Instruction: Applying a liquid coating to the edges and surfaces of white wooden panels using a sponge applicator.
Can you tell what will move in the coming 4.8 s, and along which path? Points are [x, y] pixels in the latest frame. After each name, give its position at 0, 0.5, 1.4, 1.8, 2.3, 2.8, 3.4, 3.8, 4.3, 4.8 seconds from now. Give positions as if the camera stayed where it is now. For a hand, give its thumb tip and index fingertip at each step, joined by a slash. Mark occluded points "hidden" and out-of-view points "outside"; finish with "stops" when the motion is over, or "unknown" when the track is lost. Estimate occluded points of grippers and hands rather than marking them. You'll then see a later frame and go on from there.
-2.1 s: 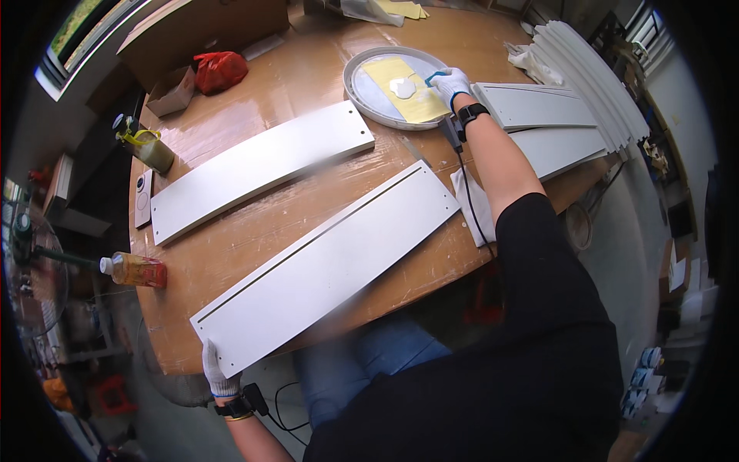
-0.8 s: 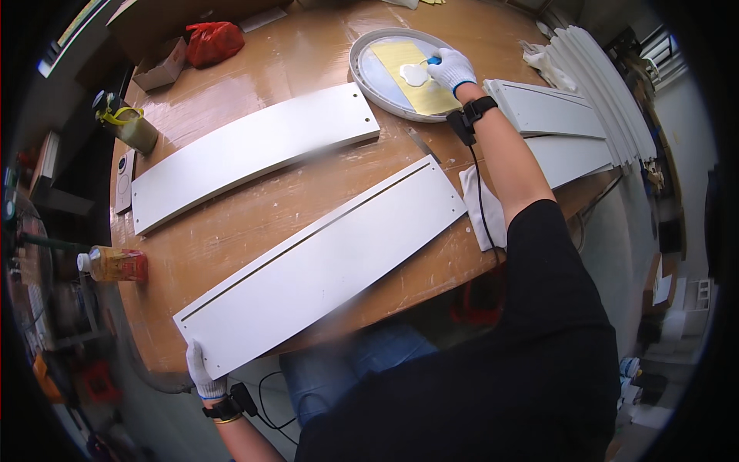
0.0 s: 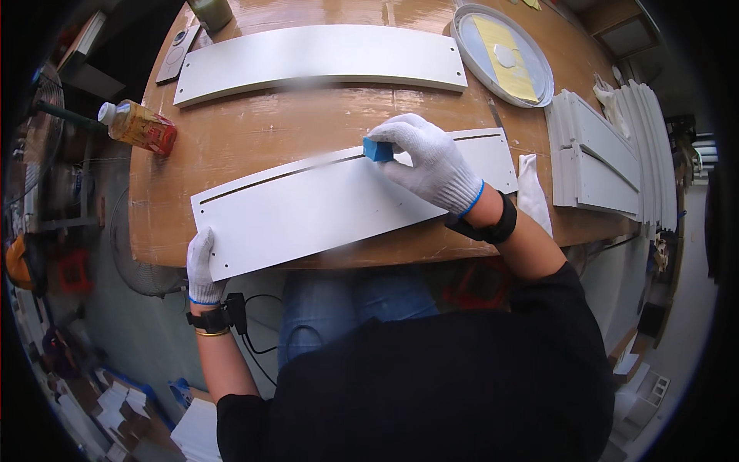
blue sponge applicator: [378, 148] [373, 157] [508, 77] [519, 87] [526, 90] stops
grooved white wooden panel: [346, 199] [342, 202] [359, 193] [365, 192] [383, 189] [576, 256] [600, 195] [599, 187] [600, 184] [601, 178]
left hand: [204, 232]/[220, 221] [205, 232]/[222, 222] [204, 233]/[216, 227] [202, 235]/[213, 225] [179, 271]/[192, 254] [360, 262]/[377, 235] [329, 267]/[345, 259] [332, 263]/[344, 256] [343, 260]/[356, 256] [350, 262]/[363, 258]
right hand: [387, 161]/[378, 140] [387, 162]/[370, 145] [509, 86]/[514, 67] [513, 93]/[521, 85] [398, 299]/[385, 295] [565, 266]/[550, 264] [604, 210]/[602, 211] [608, 199]/[605, 207] [610, 191]/[609, 202] [608, 184]/[602, 196]

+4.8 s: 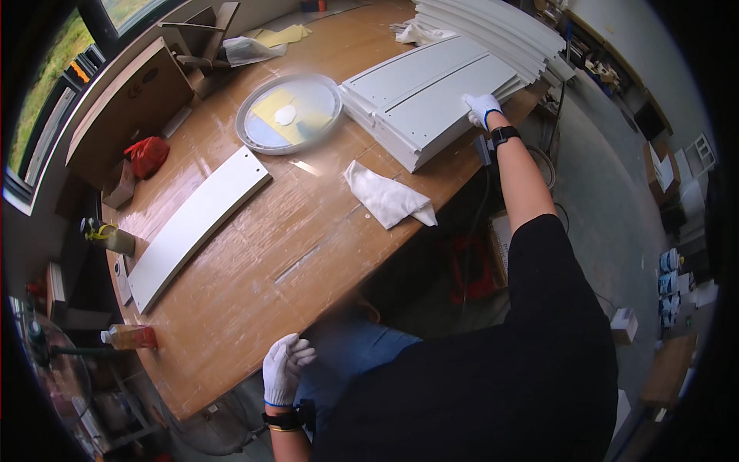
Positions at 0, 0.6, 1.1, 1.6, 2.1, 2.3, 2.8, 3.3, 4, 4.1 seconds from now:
plain white wooden panel with corner holes: [194, 223] [194, 223] [194, 223] [193, 225] [191, 231] [197, 222] [198, 226] [234, 261] [258, 304] [258, 303]
left hand: [280, 345]/[294, 336] [251, 359]/[263, 347] [213, 353]/[213, 346] [186, 335]/[189, 327] [179, 305]/[190, 296] [177, 290]/[191, 281] [175, 280]/[188, 271] [206, 305]/[208, 297] [238, 351]/[235, 341] [239, 350]/[235, 339]
right hand: [462, 96]/[468, 109] [426, 128]/[447, 101] [272, 190]/[278, 177] [261, 191]/[262, 184] [258, 183]/[268, 187] [265, 186]/[273, 186] [273, 187]/[278, 195] [345, 220]/[352, 230] [376, 195]/[373, 174] [377, 191]/[375, 172]

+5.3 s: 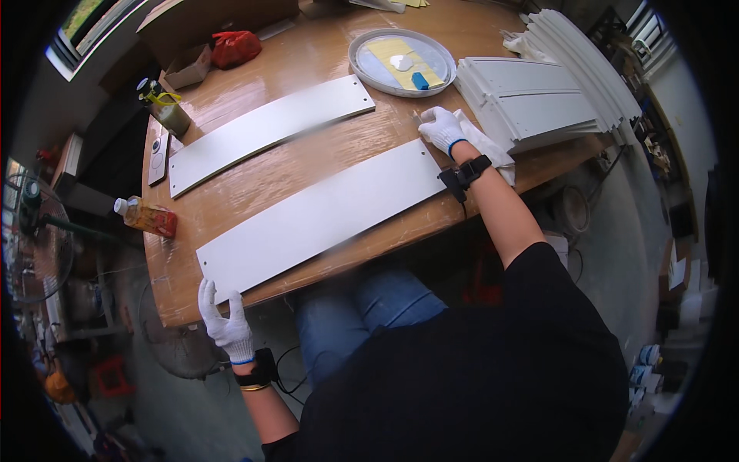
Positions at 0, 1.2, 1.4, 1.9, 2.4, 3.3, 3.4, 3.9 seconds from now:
thin metal scraper blade: [418, 117] [367, 179] [355, 194] [389, 187] [240, 273] [276, 202] [293, 193] [361, 158]
left hand: [232, 296]/[210, 286] [246, 296]/[220, 282] [245, 296]/[220, 283] [251, 293]/[224, 279] stops
right hand: [416, 131]/[418, 122] [346, 201]/[337, 191] [372, 202]/[363, 189] [396, 200]/[392, 183] [257, 279]/[248, 269] [292, 208]/[281, 194] [263, 226]/[254, 217] [374, 164]/[369, 151]

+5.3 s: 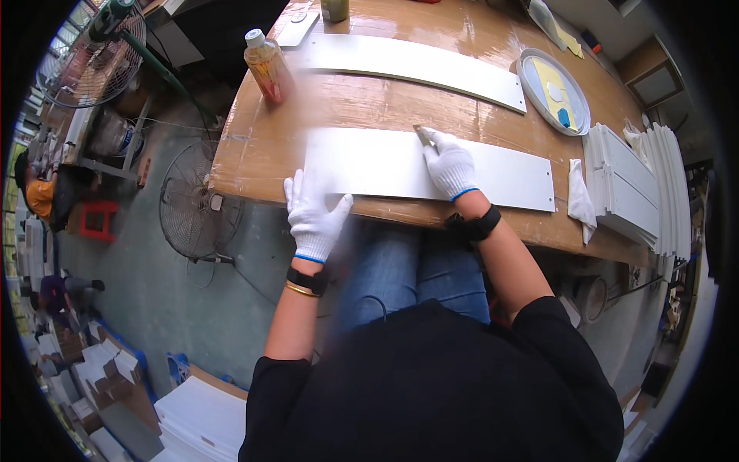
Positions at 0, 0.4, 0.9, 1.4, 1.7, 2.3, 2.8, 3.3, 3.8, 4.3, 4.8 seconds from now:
white wiping cloth: [581, 201] [581, 201] [581, 201] [581, 201] [581, 201] [581, 201] [582, 193] [582, 186] [587, 187] [574, 205] [560, 193]
thin metal scraper blade: [421, 135] [374, 140] [317, 149] [359, 158] [386, 165] [529, 130] [552, 142] [559, 150] stops
left hand: [344, 197]/[323, 168] [320, 193]/[286, 160] [323, 193]/[283, 162] [324, 194]/[281, 164] [320, 196]/[285, 167] [320, 195]/[300, 168] [322, 196]/[302, 173] stops
right hand: [425, 145]/[421, 130] [331, 165]/[313, 158] [319, 160]/[309, 149] [323, 179]/[310, 173] [399, 180]/[390, 159] [533, 139]/[531, 126] [559, 151]/[560, 139] [573, 199]/[581, 179] [578, 200]/[583, 180] [578, 192]/[575, 176] [563, 181]/[559, 177]

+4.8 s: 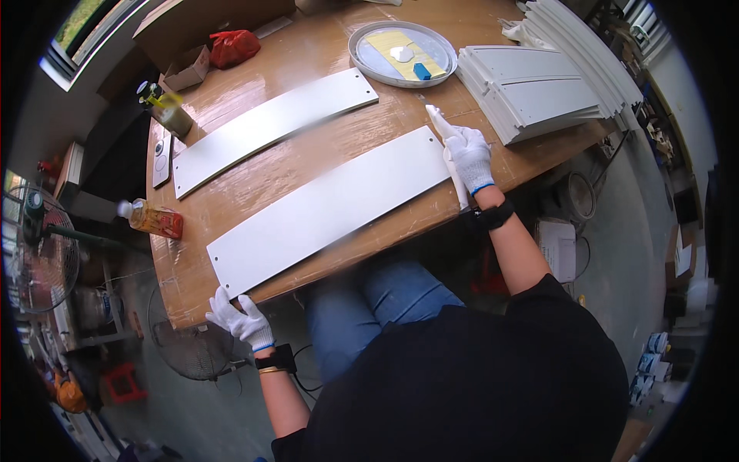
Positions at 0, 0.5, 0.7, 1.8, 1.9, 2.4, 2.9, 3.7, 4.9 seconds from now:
white wiping cloth: [451, 150] [384, 154] [310, 188] [226, 282] [222, 284] [286, 248] [465, 166] [524, 241] [489, 176]
left hand: [240, 298]/[219, 289] [247, 296]/[224, 287] [246, 294]/[222, 286] [235, 297]/[204, 289] [226, 294]/[202, 285] [231, 268]/[225, 265] [230, 267]/[225, 263] [230, 268]/[226, 264] [224, 269]/[220, 263]
right hand: [451, 134]/[448, 131] [388, 164]/[384, 139] [322, 196]/[317, 171] [255, 293]/[234, 296] [257, 291]/[237, 294] [329, 246]/[309, 246] [468, 166]/[458, 143] [524, 215]/[520, 208] [499, 157]/[495, 143]

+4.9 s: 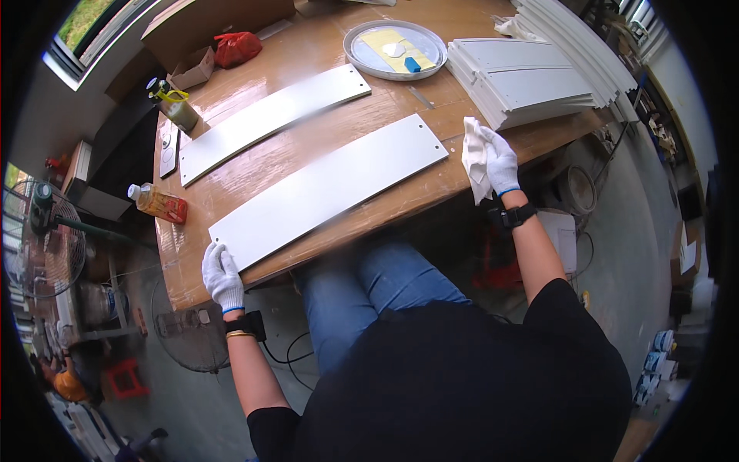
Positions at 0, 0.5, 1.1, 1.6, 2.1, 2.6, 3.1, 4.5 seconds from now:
white wiping cloth: [475, 159] [473, 151] [409, 139] [274, 203] [221, 243] [248, 242] [380, 181] [434, 152]
right hand: [487, 144]/[482, 131] [472, 149]/[470, 129] [404, 142]/[400, 123] [275, 210]/[259, 194] [239, 262]/[222, 254] [274, 258]/[255, 252] [393, 190]/[372, 175] [441, 154]/[434, 138]

